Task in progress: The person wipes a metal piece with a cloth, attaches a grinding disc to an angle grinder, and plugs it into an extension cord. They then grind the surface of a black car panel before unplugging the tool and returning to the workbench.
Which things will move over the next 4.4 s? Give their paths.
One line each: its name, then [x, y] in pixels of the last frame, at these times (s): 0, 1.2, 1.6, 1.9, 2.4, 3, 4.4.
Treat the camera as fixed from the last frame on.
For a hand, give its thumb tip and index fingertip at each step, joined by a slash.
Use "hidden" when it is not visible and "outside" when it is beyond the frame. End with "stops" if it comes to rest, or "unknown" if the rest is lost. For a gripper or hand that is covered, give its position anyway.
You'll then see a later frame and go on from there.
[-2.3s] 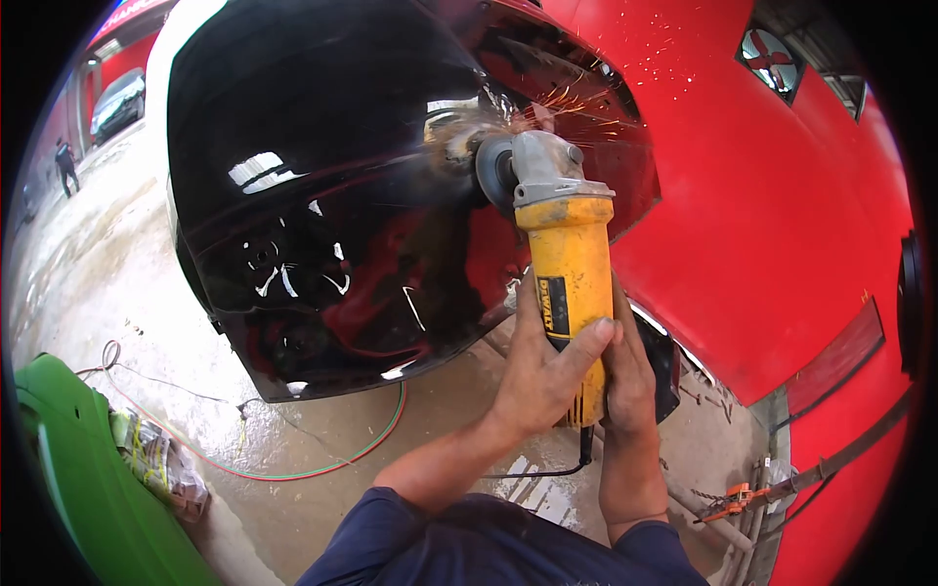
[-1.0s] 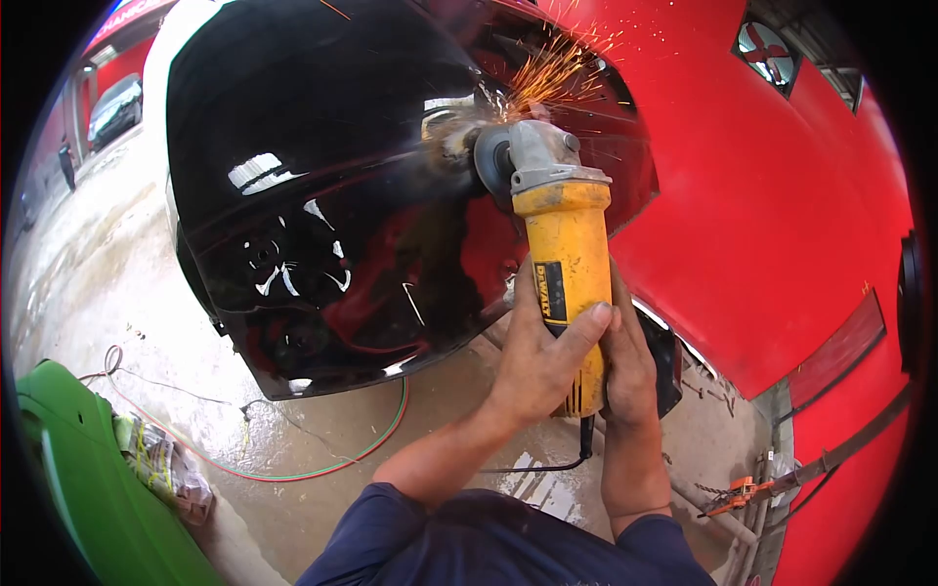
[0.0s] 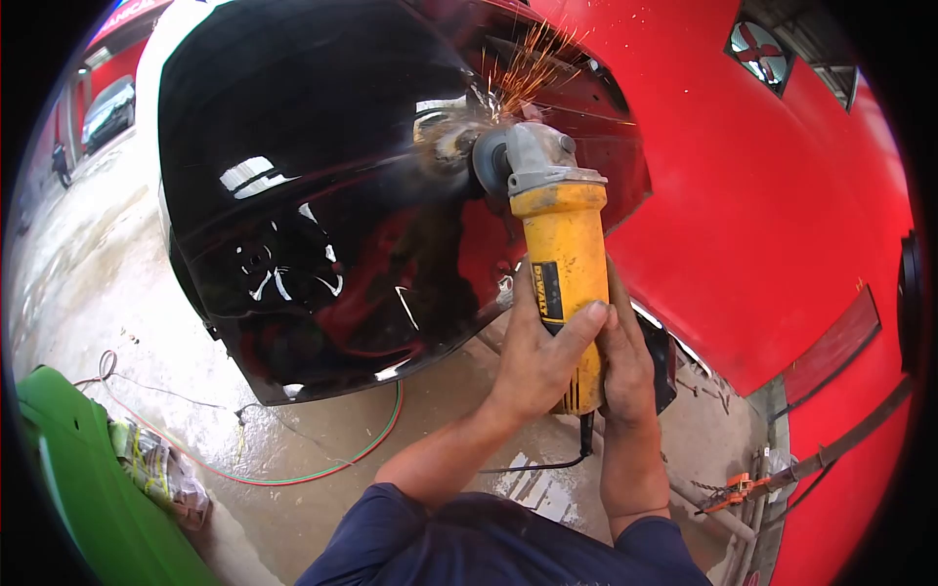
yellow DeWalt angle grinder: [561, 255] [559, 246] [573, 247] [557, 244] [556, 242] stops
grinder's black power cord: [550, 466] [547, 460] [533, 463] [531, 467] [530, 458] [536, 446] [527, 443]

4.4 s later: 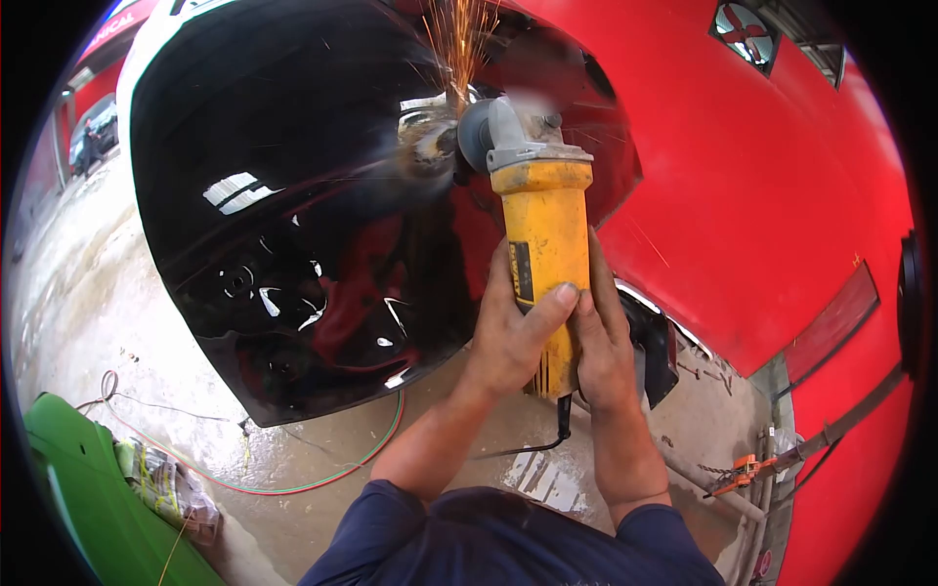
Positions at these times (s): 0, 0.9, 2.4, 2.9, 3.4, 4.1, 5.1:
yellow DeWalt angle grinder: [544, 236] [538, 275] [541, 268] [543, 263] [545, 257] [556, 277] [551, 261]
grinder's black power cord: [528, 450] [525, 482] [531, 482] [530, 479] [542, 480] [543, 501] [550, 500]
left hand: [571, 284]/[542, 233] [579, 332]/[537, 270] [584, 323]/[540, 264] [585, 317]/[545, 262] [591, 309]/[548, 250] [587, 332]/[552, 268] [582, 311]/[549, 260]

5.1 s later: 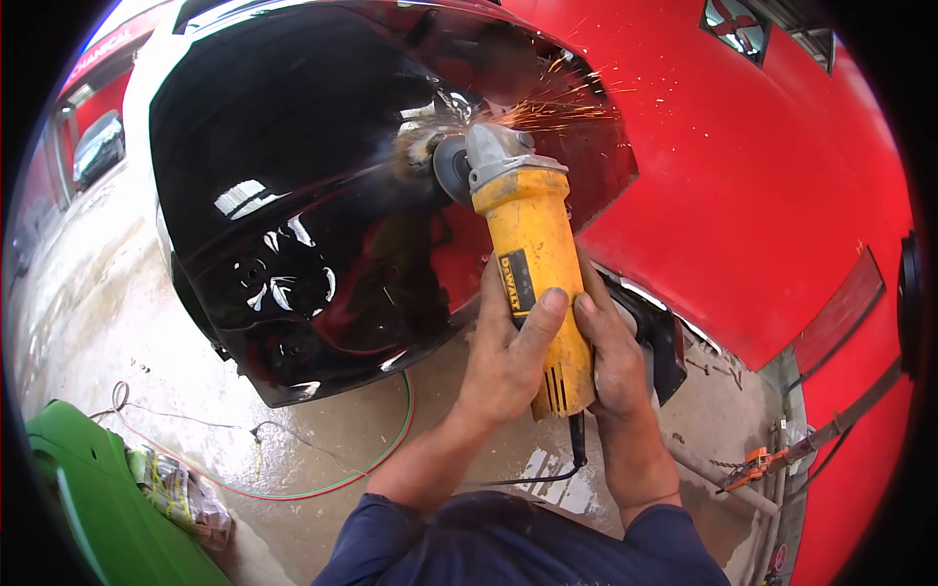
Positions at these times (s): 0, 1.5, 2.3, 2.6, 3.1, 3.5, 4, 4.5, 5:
yellow DeWalt angle grinder: [531, 249] [522, 260] [518, 264] [518, 264] [521, 261] [520, 262] [522, 260] [526, 261] [529, 255]
grinder's black power cord: [539, 479] [533, 492] [528, 496] [529, 497] [528, 496] [532, 495] [532, 493] [532, 491] [534, 481]
left hand: [557, 291]/[530, 249] [552, 309]/[529, 256] [547, 316]/[519, 258] [548, 316]/[520, 258] [550, 315]/[523, 259] [551, 313]/[522, 255] [553, 312]/[524, 257] [553, 307]/[530, 259] [557, 300]/[533, 254]

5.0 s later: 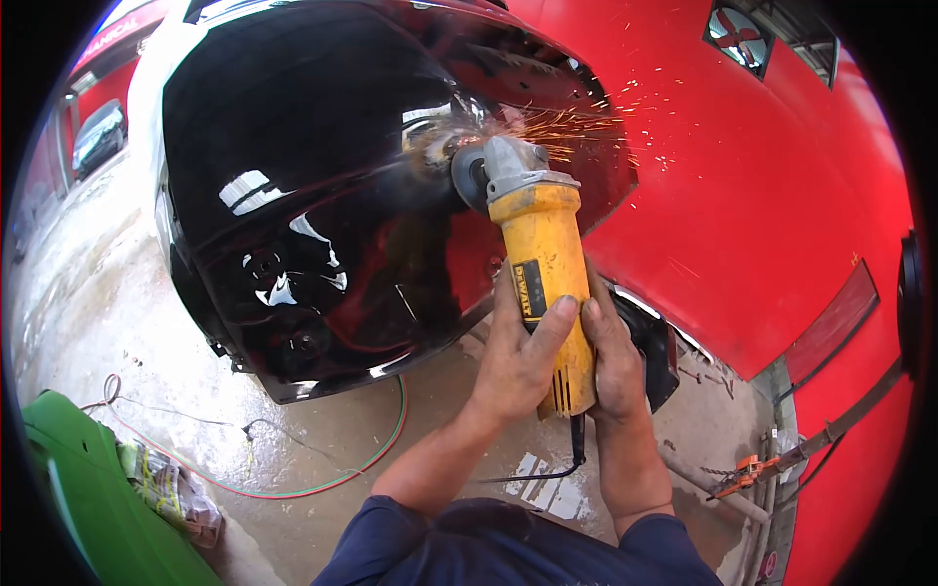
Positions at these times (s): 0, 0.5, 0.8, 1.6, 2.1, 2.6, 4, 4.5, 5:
grinder's black power cord: [542, 476] [544, 475] [544, 473] [541, 471] [535, 473] [537, 473] [514, 485] [489, 479] [532, 462]
left hand: [569, 300]/[544, 256] [571, 301]/[544, 256] [569, 299]/[543, 254] [572, 294]/[546, 252] [569, 291]/[543, 246] [578, 281]/[550, 239] [556, 301]/[538, 254] [552, 298]/[538, 246] [565, 301]/[540, 251]

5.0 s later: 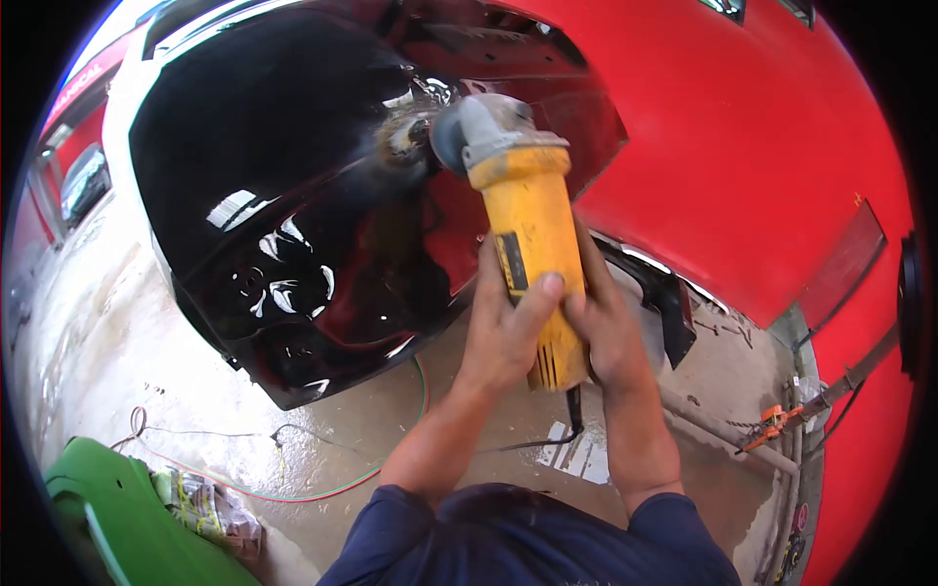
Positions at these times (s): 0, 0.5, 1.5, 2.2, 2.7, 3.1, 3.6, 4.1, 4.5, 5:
yellow DeWalt angle grinder: [528, 223] [567, 249] [518, 254] [513, 254] [179, 579] [119, 553] hidden hidden hidden [58, 403]
grinder's black power cord: [539, 442] [596, 461] [562, 484] [545, 484] [380, 523] [238, 495] [190, 493] [148, 482] [99, 401] [77, 392]
left hand: [554, 273]/[525, 223] [601, 285]/[569, 246] [547, 280]/[522, 246] [546, 295]/[508, 248] outside/[160, 505] unknown
right hand: [574, 277]/[574, 220] [589, 417]/[593, 274] unknown

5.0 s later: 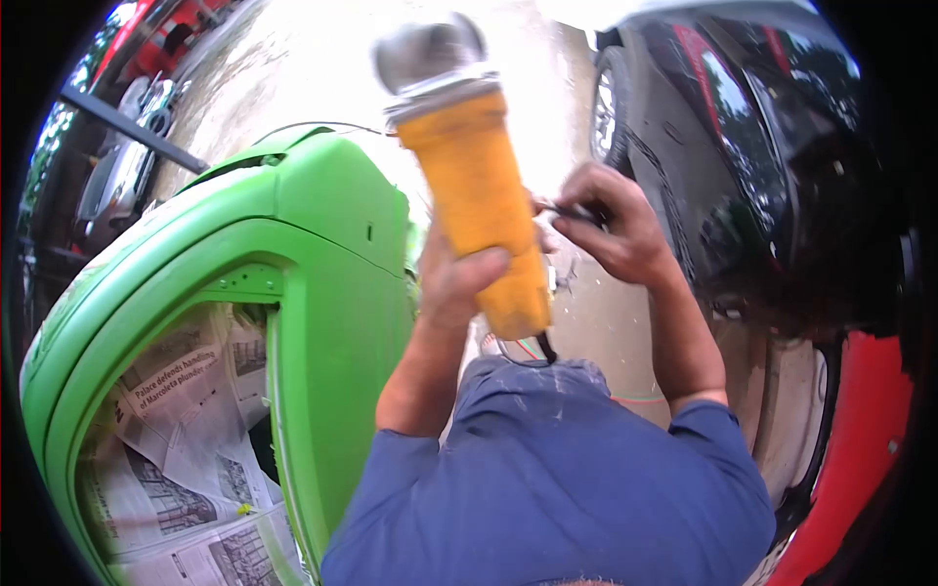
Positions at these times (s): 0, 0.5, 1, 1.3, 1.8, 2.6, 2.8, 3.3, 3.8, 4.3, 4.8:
yellow DeWalt angle grinder: [469, 176] [378, 30] outside outside [242, 4] outside outside outside outside outside outside
grinder's black power cord: [575, 214] [515, 130] [415, 57] [381, 31] outside outside outside outside outside outside outside
extension cord with white socket: hidden hidden hidden [579, 184] outside [382, 33] [397, 20] outside [357, 29] outside [336, 12]
left hand: [503, 257]/[513, 183] [383, 43]/[410, 24] outside outside outside/[231, 1] outside outside outside outside outside outside
right hand: [564, 221]/[569, 206] [569, 200]/[572, 193] [590, 161]/[596, 161] [575, 62]/[580, 67] outside outside outside outside outside outside outside

